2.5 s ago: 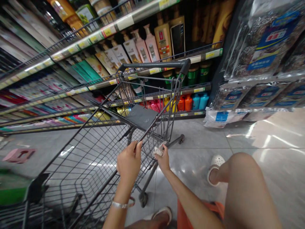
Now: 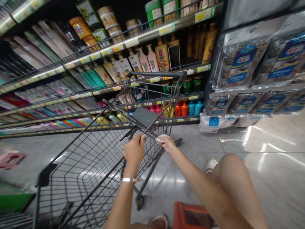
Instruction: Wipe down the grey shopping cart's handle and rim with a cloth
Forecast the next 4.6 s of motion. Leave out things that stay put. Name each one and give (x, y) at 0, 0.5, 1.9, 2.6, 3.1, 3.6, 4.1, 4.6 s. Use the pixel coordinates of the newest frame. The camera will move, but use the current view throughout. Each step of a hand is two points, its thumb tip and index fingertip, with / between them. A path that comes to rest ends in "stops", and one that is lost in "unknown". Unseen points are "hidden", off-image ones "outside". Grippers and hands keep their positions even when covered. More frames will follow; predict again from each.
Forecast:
grey shopping cart: (120, 140) (120, 141) (121, 138) (121, 137) (122, 135) (121, 135) (125, 141) (130, 142)
crumpled white cloth: (161, 138) (160, 138) (154, 156) (154, 144) (154, 149) (154, 157) (161, 154) (167, 152)
left hand: (144, 136)/(142, 142) (144, 136)/(143, 142) (144, 136)/(142, 142) (144, 136)/(142, 143) (144, 137)/(142, 142) (144, 137)/(142, 143) (152, 132)/(151, 137) (158, 136)/(160, 135)
right hand: (159, 138)/(160, 137) (159, 139)/(159, 138) (149, 160)/(152, 153) (151, 146)/(149, 146) (150, 153)/(151, 154) (151, 159)/(152, 157) (158, 157)/(159, 153) (164, 155)/(164, 154)

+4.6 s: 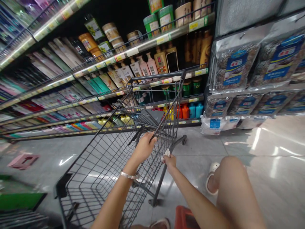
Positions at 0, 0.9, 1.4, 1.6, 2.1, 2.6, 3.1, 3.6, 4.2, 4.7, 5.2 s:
grey shopping cart: (130, 143) (131, 143) (135, 139) (135, 139) (136, 140) (136, 137) (137, 136) (136, 139) (138, 136) stops
crumpled white cloth: (167, 154) (162, 156) (166, 164) (166, 164) (166, 170) (178, 155) (173, 152) (167, 176) (173, 158) (174, 155) (175, 150)
left hand: (156, 138)/(158, 137) (154, 145)/(155, 153) (158, 143)/(156, 152) (158, 143)/(158, 150) (159, 143)/(158, 151) (160, 143)/(160, 149) (161, 142)/(159, 151) (161, 142)/(159, 151) (161, 142)/(161, 150) stops
right hand: (164, 156)/(164, 156) (160, 157)/(160, 153) (164, 166)/(163, 163) (165, 165)/(164, 163) (164, 174)/(163, 169) (177, 160)/(175, 160) (173, 155)/(171, 154) (165, 178)/(164, 178) (172, 161)/(172, 156) (174, 155)/(178, 149) (176, 150)/(176, 148)

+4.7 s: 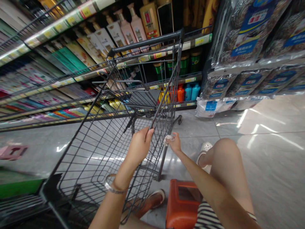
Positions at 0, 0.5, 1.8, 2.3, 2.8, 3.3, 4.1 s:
crumpled white cloth: (168, 139) (168, 135) (164, 150) (166, 142) (162, 155) (160, 152) (161, 161)
right hand: (168, 140)/(171, 134) (169, 135)/(170, 133) (167, 153)/(165, 149) (164, 144)/(163, 140) (160, 156)/(158, 152) (160, 159)/(158, 144) (161, 157)/(163, 159)

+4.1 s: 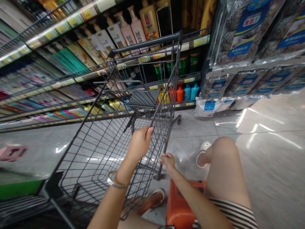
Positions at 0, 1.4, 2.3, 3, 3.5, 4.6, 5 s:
grey shopping cart: (123, 125) (121, 124) (120, 130) (116, 143) (108, 146) (105, 148) (106, 149)
crumpled white cloth: (161, 160) (157, 152) (160, 162) (150, 164) (149, 167) (150, 168) (141, 172)
left hand: (152, 128)/(151, 137) (151, 129)/(150, 138) (152, 129)/(152, 137) (129, 177)/(129, 182) (127, 177)/(128, 182) stops
right hand: (160, 155)/(163, 157) (154, 155)/(155, 153) (159, 161)/(161, 163) (148, 163)/(153, 162) (148, 168)/(152, 166) (150, 168)/(154, 166) (139, 170)/(144, 166)

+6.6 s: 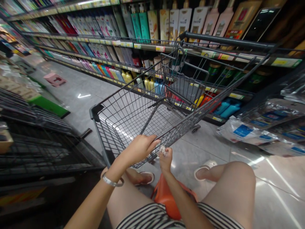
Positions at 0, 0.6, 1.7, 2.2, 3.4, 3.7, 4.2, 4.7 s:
grey shopping cart: (152, 109) (154, 111) (159, 106) (160, 104) (161, 106) (161, 105) (161, 105) (155, 105)
crumpled white cloth: (163, 150) (156, 153) (181, 129) (188, 122) (184, 122) (178, 128) (194, 115) (217, 100)
left hand: (160, 141)/(154, 147) (161, 141)/(155, 147) (167, 137)/(165, 128) (165, 135)/(165, 128) (163, 135)/(162, 126) (160, 137)/(159, 130) (156, 137)/(154, 131) (153, 137)/(152, 133)
right hand: (161, 153)/(166, 152) (155, 152)/(159, 151) (179, 131)/(181, 129) (187, 125)/(190, 123) (183, 126)/(182, 120) (177, 131)/(175, 124) (194, 117)/(193, 113) (216, 101)/(216, 99)

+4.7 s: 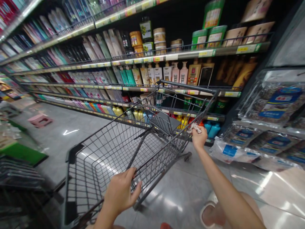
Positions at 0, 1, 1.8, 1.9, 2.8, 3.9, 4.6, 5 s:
grey shopping cart: (139, 143) (134, 146) (138, 141) (138, 141) (147, 135) (144, 136) stops
crumpled white cloth: (195, 128) (173, 148) (157, 166) (157, 164) (175, 155) (176, 145) (171, 157) (175, 154)
left hand: (139, 180)/(137, 175) (140, 179)/(137, 175) (139, 174)/(135, 173) (140, 174)/(135, 174) (163, 152)/(157, 158) (153, 155)/(146, 162) stops
right hand: (194, 129)/(194, 128) (172, 152)/(170, 148) (157, 168)/(154, 163) (157, 167)/(154, 162) (176, 153)/(176, 153) (174, 146)/(175, 145) (170, 159)/(171, 157) (175, 154)/(177, 154)

